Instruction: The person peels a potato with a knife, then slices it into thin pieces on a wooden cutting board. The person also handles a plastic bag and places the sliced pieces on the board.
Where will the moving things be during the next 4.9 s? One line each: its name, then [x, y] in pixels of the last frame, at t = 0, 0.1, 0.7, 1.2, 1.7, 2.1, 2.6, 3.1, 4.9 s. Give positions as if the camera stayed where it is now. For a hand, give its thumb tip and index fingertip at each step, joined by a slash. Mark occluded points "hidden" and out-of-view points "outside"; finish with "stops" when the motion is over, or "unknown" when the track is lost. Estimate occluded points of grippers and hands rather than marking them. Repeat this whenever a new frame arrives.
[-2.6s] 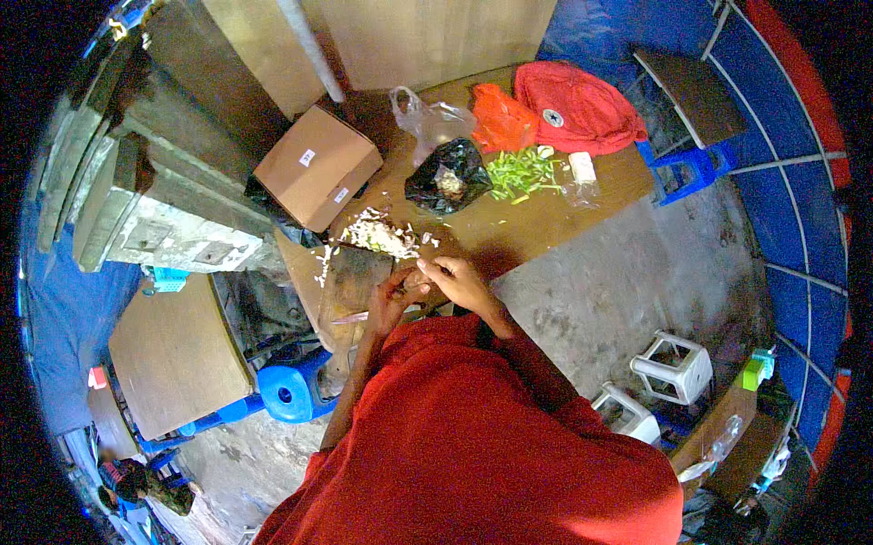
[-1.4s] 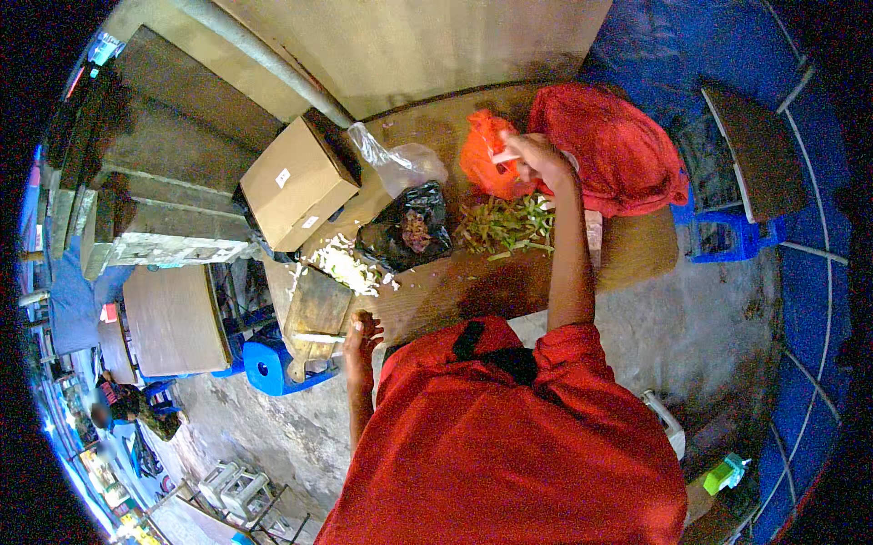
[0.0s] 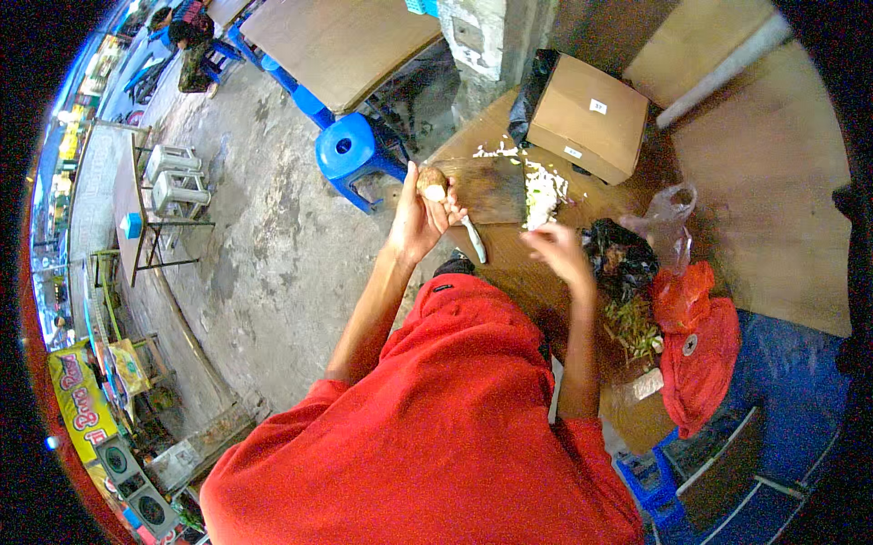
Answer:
potato: [432, 183] [426, 174] [444, 142] [468, 129] [463, 134] [472, 143] [470, 147] [457, 147] [445, 170]
kitchen knife: [471, 232] [471, 232] [509, 182] [451, 148] [439, 152] [440, 155] [440, 157] [458, 165] [487, 175]
left hand: [415, 166]/[449, 180] [408, 157]/[435, 170] [434, 120]/[457, 139] [454, 91]/[481, 131] [450, 95]/[486, 142] [452, 103]/[487, 148] [456, 107]/[488, 143] [450, 107]/[474, 153] [437, 117]/[467, 150]
right hand: [535, 242]/[538, 239] [483, 246]/[497, 241] [503, 204]/[500, 205] [470, 174]/[487, 162] [445, 176]/[482, 178] [453, 179]/[481, 179] [453, 185]/[485, 184] [474, 196]/[506, 191] [499, 202]/[519, 204]

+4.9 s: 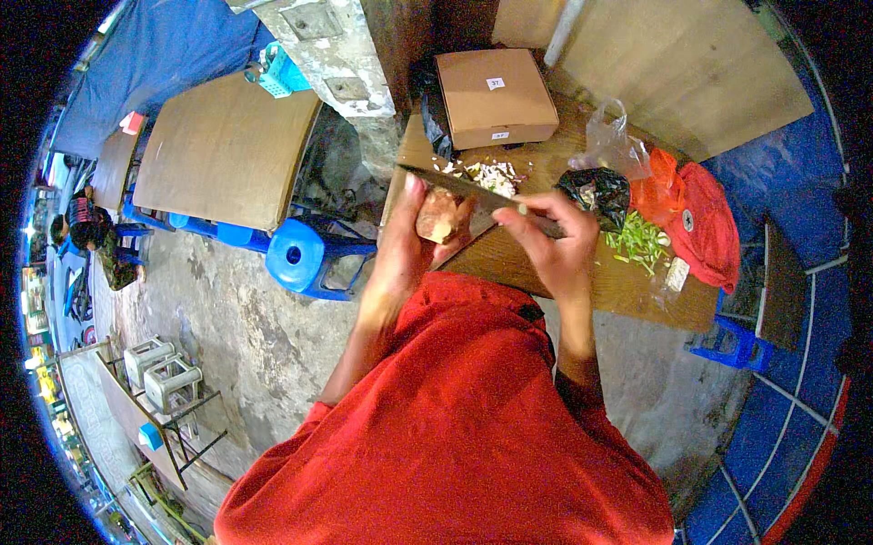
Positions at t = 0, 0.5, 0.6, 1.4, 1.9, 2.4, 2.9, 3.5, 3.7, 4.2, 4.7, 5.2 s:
potato: [439, 215] [455, 191] [458, 189] [446, 188] [465, 176] [470, 178] [473, 184] [476, 189] [476, 190] [471, 186] [481, 187] [486, 209]
kitchen knife: [480, 198] [457, 202] [451, 203] [501, 184] [459, 204] [460, 199] [468, 204] [462, 213] [462, 212] [471, 210] [475, 205] [477, 198]
left hand: [403, 172]/[445, 187] [420, 158]/[462, 187] [421, 157]/[464, 184] [412, 151]/[471, 179] [430, 147]/[477, 158] [443, 152]/[480, 160] [447, 162]/[476, 173] [452, 161]/[482, 175] [451, 156]/[479, 169] [442, 159]/[477, 180] [456, 156]/[485, 184] [472, 165]/[494, 195]
right hand: [503, 214]/[517, 206] [475, 217]/[490, 207] [469, 218]/[485, 207] [523, 203]/[535, 198] [475, 220]/[496, 206] [476, 214]/[497, 204] [485, 217]/[508, 210] [478, 227]/[504, 214] [476, 227]/[501, 212] [488, 225]/[512, 207] [493, 221]/[517, 204] [497, 217]/[521, 198]

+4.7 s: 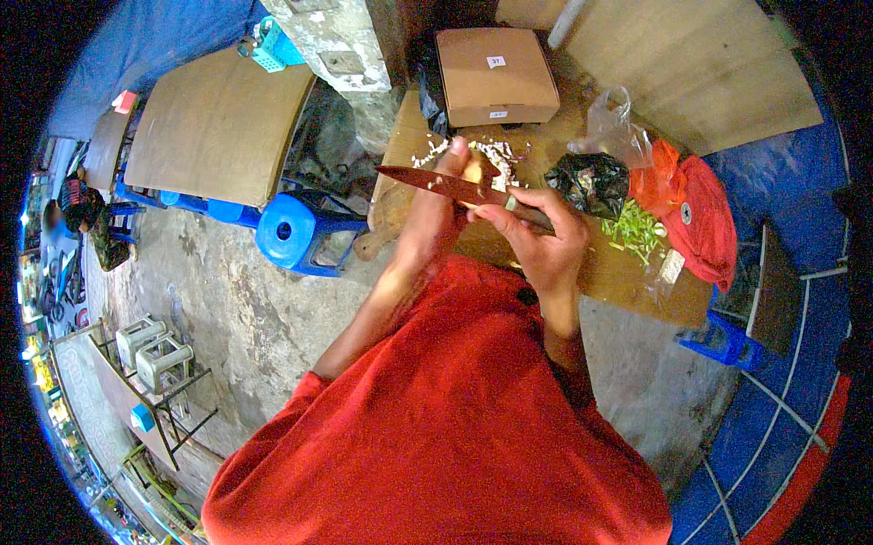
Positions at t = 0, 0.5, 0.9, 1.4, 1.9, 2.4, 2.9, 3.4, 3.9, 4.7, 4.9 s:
potato: [476, 174] [481, 197] [472, 171] [473, 172] [480, 176] [477, 181] [478, 188] [455, 198] [463, 196] [483, 211] [473, 208]
kitchen knife: [469, 193] [471, 186] [471, 196] [460, 195] [466, 199] [475, 202] [473, 207] [523, 187] [470, 209] [485, 204] [498, 205]
left hand: [451, 141]/[481, 171] [468, 150]/[490, 183] [444, 139]/[483, 160] [443, 141]/[478, 162] [444, 147]/[488, 167] [443, 154]/[483, 169] [442, 160]/[484, 177] [417, 164]/[469, 177] [429, 167]/[470, 179] [460, 169]/[492, 191] [450, 161]/[487, 187]
right hand: [487, 210]/[514, 194] [492, 207]/[518, 187] [490, 212]/[513, 194] [474, 217]/[504, 197] [483, 223]/[513, 201] [492, 223]/[521, 206] [493, 227]/[517, 207] [533, 211]/[554, 200] [491, 231]/[515, 213] [504, 225]/[531, 207] [513, 223]/[539, 205]

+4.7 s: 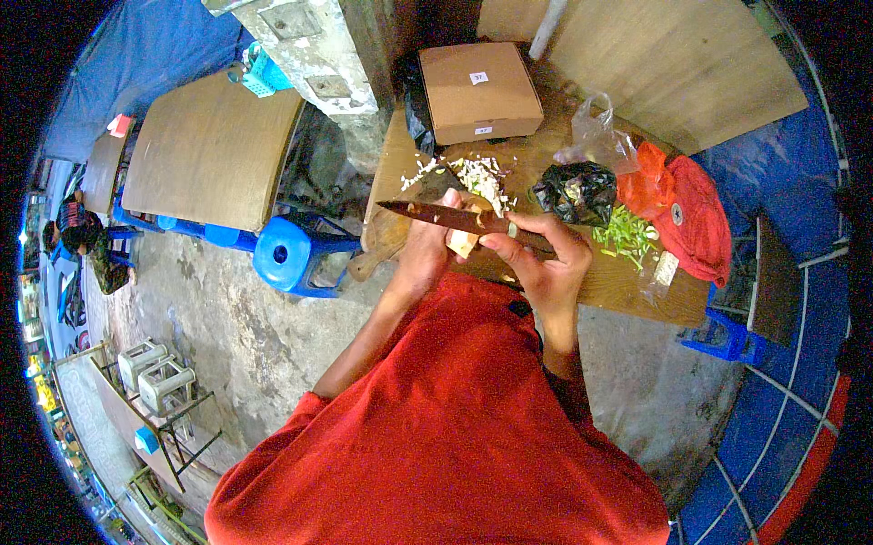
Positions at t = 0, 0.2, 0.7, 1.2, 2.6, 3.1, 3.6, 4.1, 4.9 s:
potato: [467, 229] [457, 227] [463, 228] [460, 205] [454, 194] [459, 195] [460, 202] [463, 200] [459, 191]
kitchen knife: [468, 222] [481, 222] [519, 204] [462, 239] [451, 219] [453, 218] [448, 231] [469, 229] [484, 223]
left hand: [441, 190]/[476, 209] [432, 182]/[470, 205] [442, 186]/[483, 219] [429, 172]/[473, 192] [422, 174]/[462, 176] [434, 175]/[468, 182] [432, 172]/[473, 181] [432, 170]/[472, 190] [424, 164]/[468, 189]
right hand: [488, 242]/[513, 223] [496, 239]/[521, 220] [532, 225]/[548, 218] [480, 255]/[496, 238] [469, 238]/[491, 221] [467, 237]/[489, 225] [464, 250]/[492, 231] [485, 249]/[514, 231] [493, 242]/[524, 225]

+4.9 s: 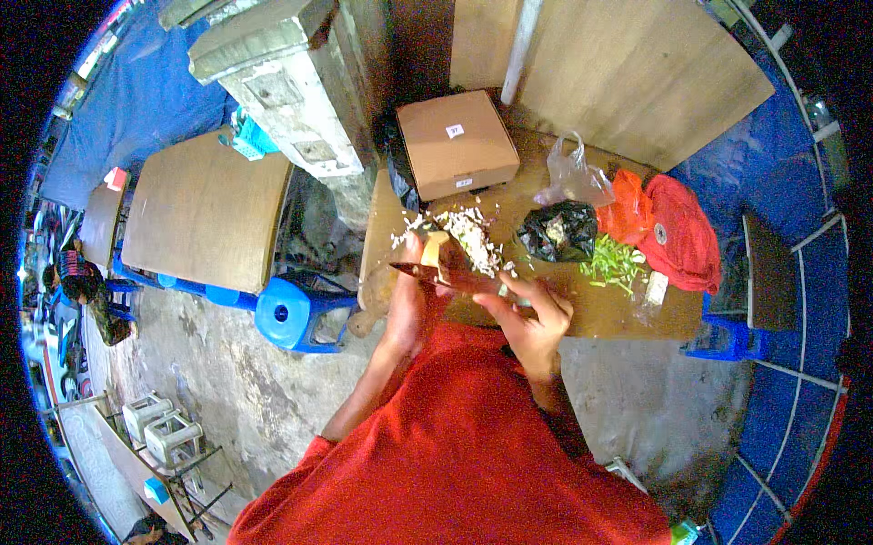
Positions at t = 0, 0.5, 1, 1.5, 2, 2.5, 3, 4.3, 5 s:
potato: [441, 255] [435, 258] [442, 270] [465, 283] [452, 267] [453, 260] [449, 268] [434, 280] [443, 258]
kitchen knife: [467, 282] [458, 280] [468, 286] [472, 286] [484, 251] [449, 271] [447, 278] [495, 249] [443, 279]
left hand: [407, 234]/[449, 253] [406, 239]/[450, 252] [408, 244]/[451, 250] [438, 267]/[469, 263] [426, 245]/[467, 256] [426, 242]/[459, 249] [428, 250]/[455, 259] [411, 251]/[441, 249] [420, 241]/[456, 246]
right hand: [477, 297]/[503, 279] [469, 299]/[498, 279] [479, 302]/[506, 285] [487, 300]/[510, 284] [500, 274]/[508, 275] [466, 286]/[479, 279] [461, 293]/[478, 281] [507, 271]/[519, 263] [460, 293]/[474, 283]

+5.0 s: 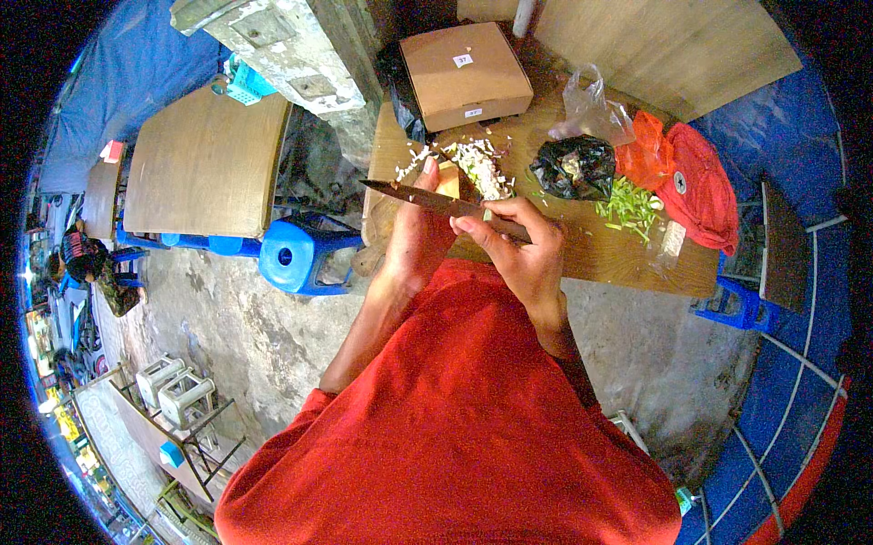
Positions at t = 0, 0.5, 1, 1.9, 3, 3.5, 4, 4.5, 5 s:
potato: [447, 183] [447, 183] [448, 195] [451, 207] [446, 209] [445, 221] [445, 206] [450, 195] [457, 194]
kitchen knife: [447, 206] [445, 205] [472, 211] [459, 215] [449, 220] [502, 187] [486, 187] [452, 224] [448, 216]
left hand: [422, 164]/[462, 170] [422, 163]/[459, 178] [423, 168]/[471, 184] [423, 173]/[461, 197] [421, 165]/[456, 193] [422, 167]/[465, 217] [415, 168]/[460, 183] [417, 164]/[461, 180] [430, 164]/[468, 170]
right hand: [467, 221]/[483, 211] [465, 219]/[482, 209] [490, 229]/[509, 217] [481, 232]/[500, 220] [468, 234]/[486, 217] [520, 207]/[534, 198] [507, 213]/[513, 215] [468, 236]/[484, 226] [464, 232]/[483, 217]

